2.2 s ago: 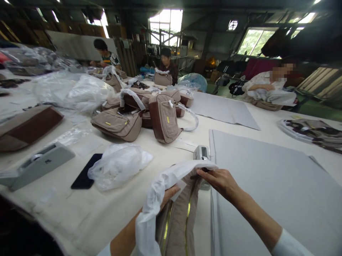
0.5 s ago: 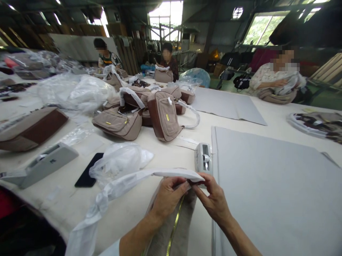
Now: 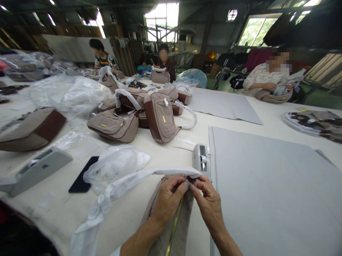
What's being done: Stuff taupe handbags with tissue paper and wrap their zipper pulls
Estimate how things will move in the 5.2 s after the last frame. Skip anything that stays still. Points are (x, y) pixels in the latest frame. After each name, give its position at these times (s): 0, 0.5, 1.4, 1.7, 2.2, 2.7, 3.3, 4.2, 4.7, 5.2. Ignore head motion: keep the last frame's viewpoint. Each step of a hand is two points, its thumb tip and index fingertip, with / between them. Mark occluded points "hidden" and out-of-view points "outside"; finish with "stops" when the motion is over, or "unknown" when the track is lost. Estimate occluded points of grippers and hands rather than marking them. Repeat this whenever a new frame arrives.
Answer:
taupe handbag with white-wrapped handle: (171, 220) (171, 217) (168, 213) (168, 213) (169, 209) (171, 206) (171, 207) (164, 213) stops
small white paper strip: (189, 181) (185, 181) (176, 183) (175, 182) (181, 181) (179, 181) (174, 185) (175, 183) (172, 184) (172, 182)
piece of clear tape: hidden hidden hidden hidden hidden hidden hidden (206, 175) (208, 178) (208, 187)
left hand: (186, 183)/(188, 183) (183, 185)/(185, 186) (179, 185)/(180, 181) (177, 183)/(178, 180) (178, 186)/(181, 185) (176, 189)/(184, 186) (176, 185)/(179, 183) (172, 185)/(175, 187) (171, 185)/(173, 187) (170, 185)/(173, 185)
right hand: (192, 186)/(192, 190) (195, 186)/(187, 177) (188, 179)/(181, 180) (187, 179)/(182, 179) (187, 179)/(179, 175) (184, 180)/(181, 182) (182, 179)/(180, 182) (207, 176)/(210, 177) (210, 178)/(216, 179) (207, 188)/(214, 191)

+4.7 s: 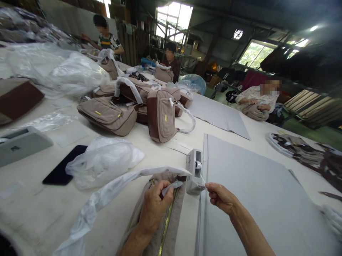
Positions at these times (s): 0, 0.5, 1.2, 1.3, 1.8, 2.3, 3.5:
taupe handbag with white-wrapped handle: (158, 219) (160, 217) (156, 219) (154, 221) (149, 218) (152, 217) (160, 221)
small white paper strip: (171, 187) (172, 186) (172, 188) (172, 189) (176, 188) (177, 192) (175, 194)
piece of clear tape: (204, 185) (200, 193) (180, 198) (176, 192) (175, 188) (178, 192) hidden
left hand: (171, 188)/(172, 191) (170, 188)/(172, 189) (169, 189)/(172, 190) (171, 190)/(172, 191) (177, 192)/(177, 196) (174, 195)/(177, 195) (172, 198)/(176, 193)
right hand: (206, 184)/(210, 186) (200, 193)/(206, 197) (182, 193)/(185, 198) (176, 192)/(179, 197) (173, 185)/(180, 198) (178, 188)/(181, 196) (174, 199)/(175, 194)

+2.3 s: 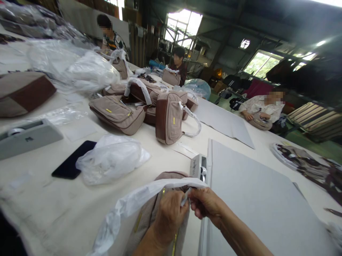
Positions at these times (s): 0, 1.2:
taupe handbag with white-wrapped handle: (162, 219) (169, 224)
right hand: (188, 192)/(190, 200) (184, 203)/(184, 198)

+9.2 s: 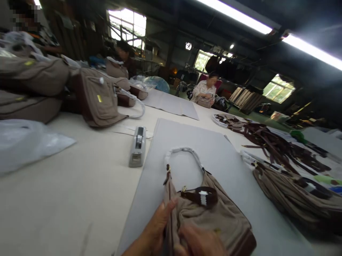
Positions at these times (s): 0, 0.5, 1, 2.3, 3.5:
taupe handbag with white-wrapped handle and coiled strap: (208, 217) (184, 235) outside outside (7, 244)
left hand: (173, 198)/(177, 195) (151, 207)/(150, 189) (16, 243)/(61, 201) outside/(3, 251) (62, 193)/(70, 179)

